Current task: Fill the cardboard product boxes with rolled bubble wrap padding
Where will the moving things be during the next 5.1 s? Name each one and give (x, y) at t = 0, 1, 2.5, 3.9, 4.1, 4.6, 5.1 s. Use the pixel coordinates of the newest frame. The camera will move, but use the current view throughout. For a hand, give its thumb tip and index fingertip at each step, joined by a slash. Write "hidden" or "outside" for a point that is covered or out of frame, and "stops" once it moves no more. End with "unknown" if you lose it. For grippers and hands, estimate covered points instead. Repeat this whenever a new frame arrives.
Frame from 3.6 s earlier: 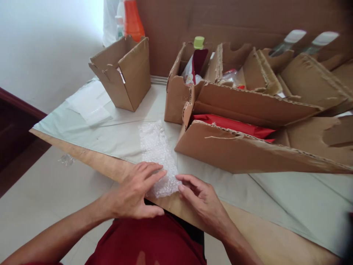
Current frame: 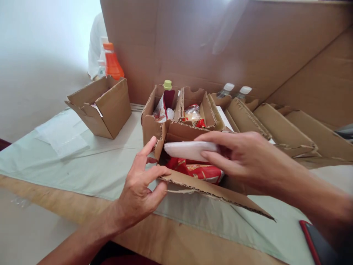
bubble wrap sheet: (190, 150) (168, 155) (73, 170) hidden hidden hidden hidden
cardboard box with red snack packets: (204, 168) (206, 166) (93, 163) (128, 114) stops
cardboard box with white and purple packs: (103, 107) (103, 107) (103, 107) (103, 107) (103, 107) (85, 128) (71, 180)
left hand: (160, 177)/(172, 175) (158, 174)/(148, 145) (83, 196)/(70, 183) (124, 142)/(118, 123) (89, 119)/(86, 99) (74, 143)/(76, 147) (68, 163)/(41, 133)
right hand: (204, 151)/(196, 149) (296, 204)/(290, 188) (132, 160)/(136, 139) (137, 152)/(136, 150) (137, 152)/(136, 150) (135, 149)/(137, 148) (151, 154)/(150, 153)

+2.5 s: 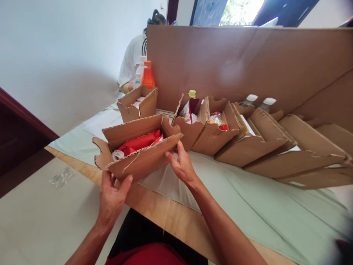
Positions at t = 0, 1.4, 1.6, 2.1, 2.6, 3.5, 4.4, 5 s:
cardboard box with red snack packets: (139, 149) (163, 116) stops
cardboard box with white and purple packs: (138, 104) (138, 104) (138, 104) (133, 124) (153, 148) (243, 163) (239, 164) (239, 164)
bubble wrap sheet: (103, 131) (103, 131) (103, 131) (103, 131) (103, 131) (103, 131) (133, 159) (201, 202)
left hand: (131, 173)/(120, 163) (157, 139)/(154, 123) (132, 117)/(133, 103) (127, 133)/(128, 136) (149, 139)/(147, 118) (189, 161)/(187, 146) (146, 171)/(149, 172) (201, 206)/(207, 205)
right hand: (166, 152)/(169, 136) (165, 149)/(163, 147) (164, 149)/(162, 147) (163, 146)/(163, 146) (177, 151)/(175, 151) unknown

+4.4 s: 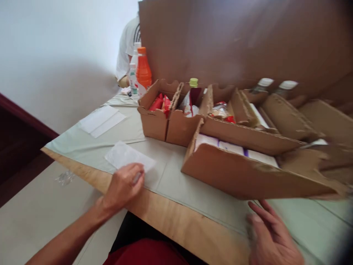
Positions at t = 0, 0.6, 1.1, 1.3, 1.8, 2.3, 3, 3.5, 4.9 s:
bubble wrap sheet: (130, 159) (240, 223) (216, 206) (215, 206) (204, 212) (169, 198) (161, 180) (157, 179) (160, 178)
left hand: (141, 172)/(145, 173) (203, 212)/(211, 211) (181, 193)/(188, 193) (172, 182)/(176, 177) (162, 185)/(165, 185) (160, 165)/(165, 155) (154, 193)/(158, 177) (152, 200)/(159, 191) (157, 198)/(156, 187)
right hand: (257, 216)/(254, 207) (259, 232)/(252, 219) (250, 238)/(243, 222) (262, 236)/(256, 222) (231, 220)/(232, 214) (175, 228)/(169, 216) (184, 212)/(176, 201) (174, 198)/(167, 197) (175, 190)/(167, 184)

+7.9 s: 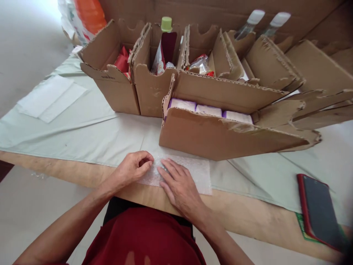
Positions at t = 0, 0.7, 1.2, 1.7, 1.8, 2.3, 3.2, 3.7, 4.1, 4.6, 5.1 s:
cardboard box with white and purple packs: (226, 121) (226, 121) (226, 121) (226, 121) (226, 121) (226, 121) (227, 126) (157, 142) (216, 164) (25, 126) (49, 94)
bubble wrap sheet: (176, 173) (174, 172) (234, 165) (229, 111) (229, 109) (226, 114) (220, 114) (156, 137) (200, 154) (13, 120) (37, 85)
left hand: (151, 163)/(154, 166) (139, 164)/(137, 167) (137, 150)/(125, 118) (180, 86)/(184, 95) (186, 84)/(190, 92) (184, 94)/(183, 100) (186, 135)/(168, 97) (124, 163)/(91, 117) (147, 178)/(113, 118) (44, 162)/outside (69, 123)/outside
right hand: (163, 179)/(157, 169) (201, 174)/(202, 172) unknown

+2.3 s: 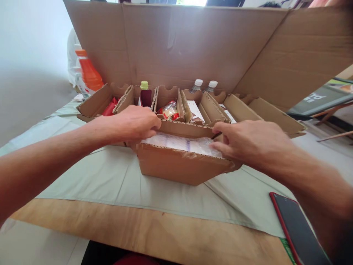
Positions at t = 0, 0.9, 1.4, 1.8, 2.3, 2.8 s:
cardboard box with white and purple packs: (185, 155) (186, 153) (129, 170) (157, 182) (18, 163) (47, 135)
bubble wrap sheet: (182, 144) (181, 144) (127, 166) (147, 177) (4, 160) (35, 128)
left hand: (150, 132)/(150, 136) (155, 162)/(142, 132) (97, 192)/(76, 154) (113, 202)/(92, 153) (20, 199)/outside (55, 158)/outside
right hand: (207, 132)/(219, 137) (203, 170)/(204, 163) (163, 192)/(167, 174) unknown

